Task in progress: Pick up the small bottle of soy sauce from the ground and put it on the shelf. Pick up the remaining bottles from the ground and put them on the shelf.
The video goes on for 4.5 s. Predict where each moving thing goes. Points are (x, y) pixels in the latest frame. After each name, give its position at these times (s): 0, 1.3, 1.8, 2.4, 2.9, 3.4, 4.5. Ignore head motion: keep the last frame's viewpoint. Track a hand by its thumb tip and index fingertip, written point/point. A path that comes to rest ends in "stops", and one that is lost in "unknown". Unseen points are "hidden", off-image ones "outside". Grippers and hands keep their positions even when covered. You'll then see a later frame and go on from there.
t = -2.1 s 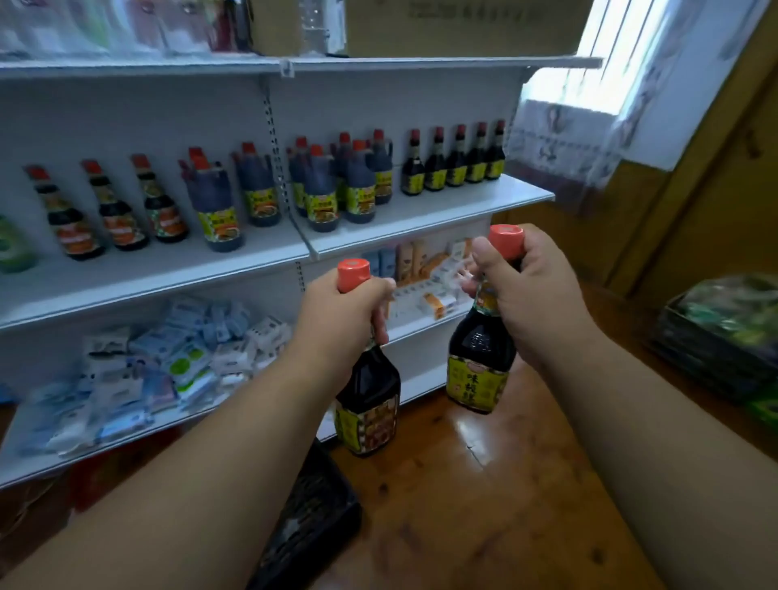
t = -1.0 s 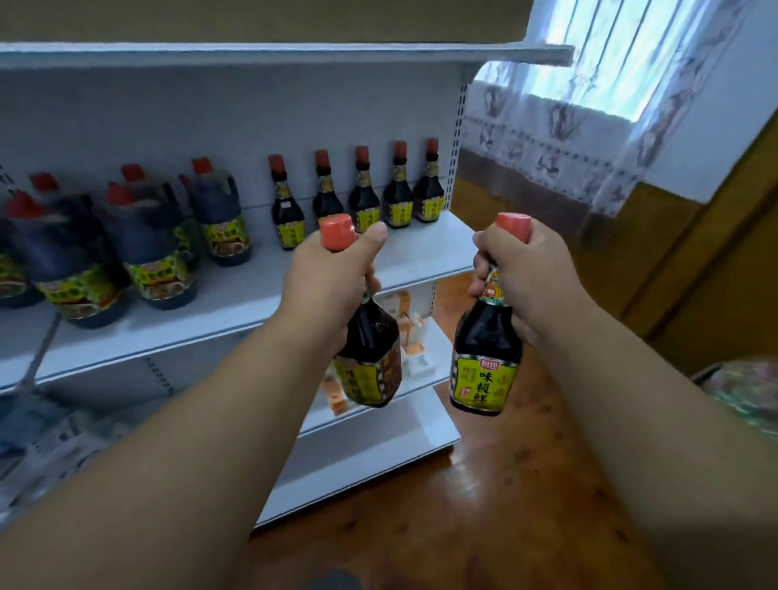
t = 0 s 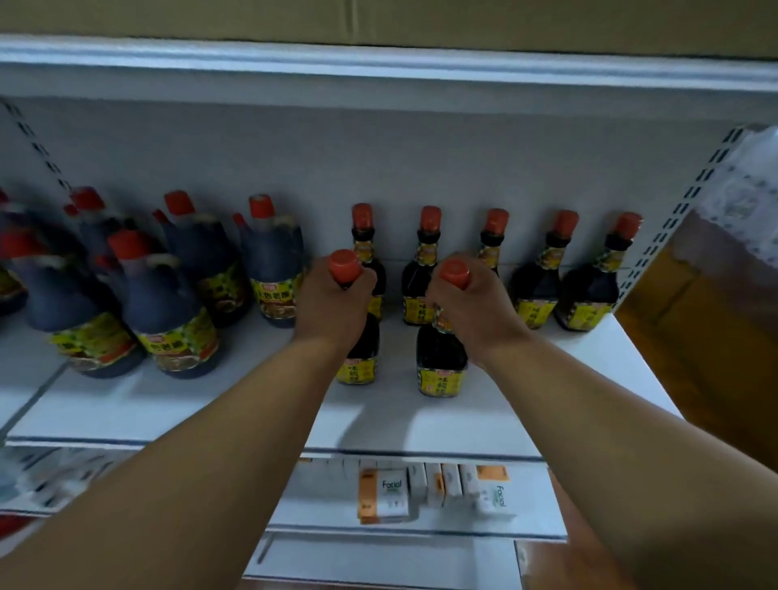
small soy sauce bottle with red cap: (356, 337) (359, 315) (360, 316) (358, 315) (358, 318) (358, 318) hidden
small soy sauce bottle with red cap: (442, 344) (428, 318) (424, 316) (425, 317) (427, 320) (427, 320) hidden
left hand: (370, 270)/(360, 280) (378, 348)/(355, 310) (378, 346)/(353, 311) (373, 342)/(345, 306) (360, 377)/(320, 341) (263, 546)/(216, 502) unknown
right hand: (432, 287)/(439, 294) (407, 346)/(436, 306) (404, 343)/(433, 302) (407, 343)/(433, 307) (419, 370)/(452, 350) (281, 505)/(299, 448) unknown

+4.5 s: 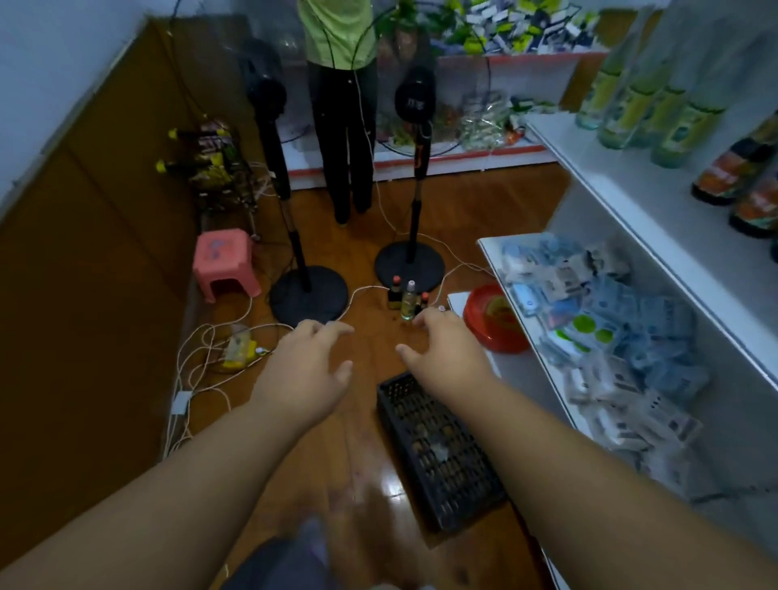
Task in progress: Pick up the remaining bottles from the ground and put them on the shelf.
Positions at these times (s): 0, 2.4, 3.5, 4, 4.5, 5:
clear glass bottle with yellow label: hidden (404, 240) (538, 54) (595, 57) (595, 61) (595, 64)
clear glass bottle with yellow label: hidden (423, 241) (586, 67) (626, 66) (635, 74) (640, 84)
left hand: (351, 356)/(352, 321) (403, 233)/(405, 232) (577, 8)/outside (641, 15)/(653, 1) (658, 13)/(640, 34) (658, 18)/(639, 37)
right hand: (397, 339)/(413, 314) (434, 248)/(436, 251) (637, 16)/(660, 15) (675, 28)/(697, 35) (670, 51)/(684, 60) (666, 70)/(687, 73)

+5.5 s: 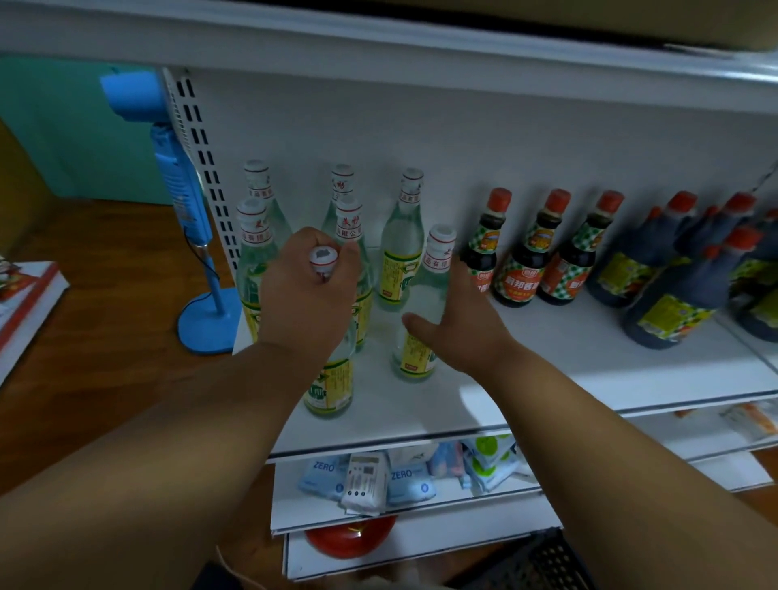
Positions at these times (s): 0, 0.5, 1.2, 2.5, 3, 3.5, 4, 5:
clear glass bottle with yellow label: (328, 347) (327, 346) (330, 343) (283, 333) (277, 326) (242, 300) stops
clear glass bottle with yellow label: (423, 311) (418, 291) (414, 285) stops
left hand: (346, 236)/(332, 263) (344, 237)/(333, 262) (345, 239)/(333, 264) (203, 341)/(233, 336) (201, 345)/(232, 334) outside/(314, 565) outside outside
right hand: (402, 311)/(432, 263) (396, 293)/(433, 253) (398, 301)/(430, 252) (238, 388)/(249, 319) (248, 393)/(261, 318) (331, 560)/(330, 486) outside outside

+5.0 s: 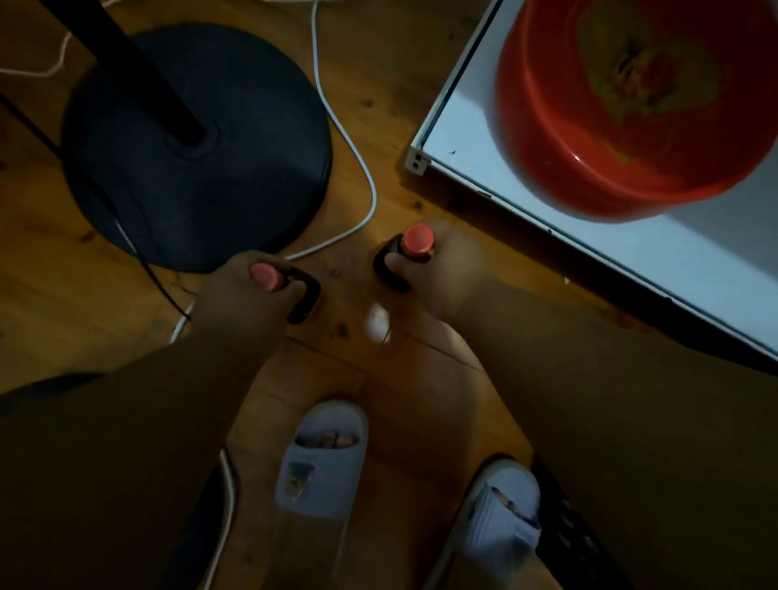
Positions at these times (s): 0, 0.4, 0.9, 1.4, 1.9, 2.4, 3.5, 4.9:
small soy sauce bottle with red cap: (292, 291) (369, 234) hidden hidden hidden hidden hidden hidden
small soy sauce bottle with red cap: (401, 259) (539, 208) hidden hidden hidden hidden hidden hidden
left hand: (302, 285)/(289, 266) (375, 207)/(344, 166) unknown
right hand: (389, 260)/(406, 253) (527, 183)/(553, 165) unknown

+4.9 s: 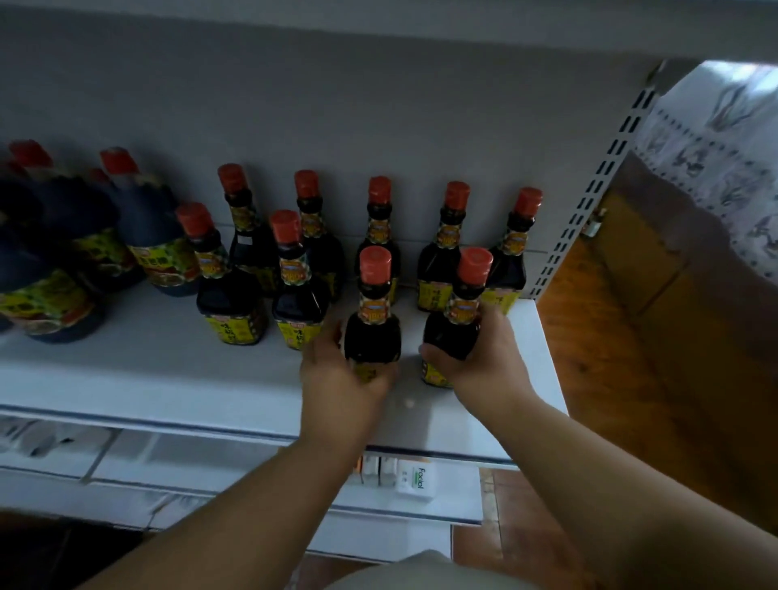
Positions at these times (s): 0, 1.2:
small soy sauce bottle with red cap: (373, 328) (375, 301)
small soy sauce bottle with red cap: (452, 330) (443, 312)
left hand: (398, 362)/(357, 317) (395, 336)/(345, 299)

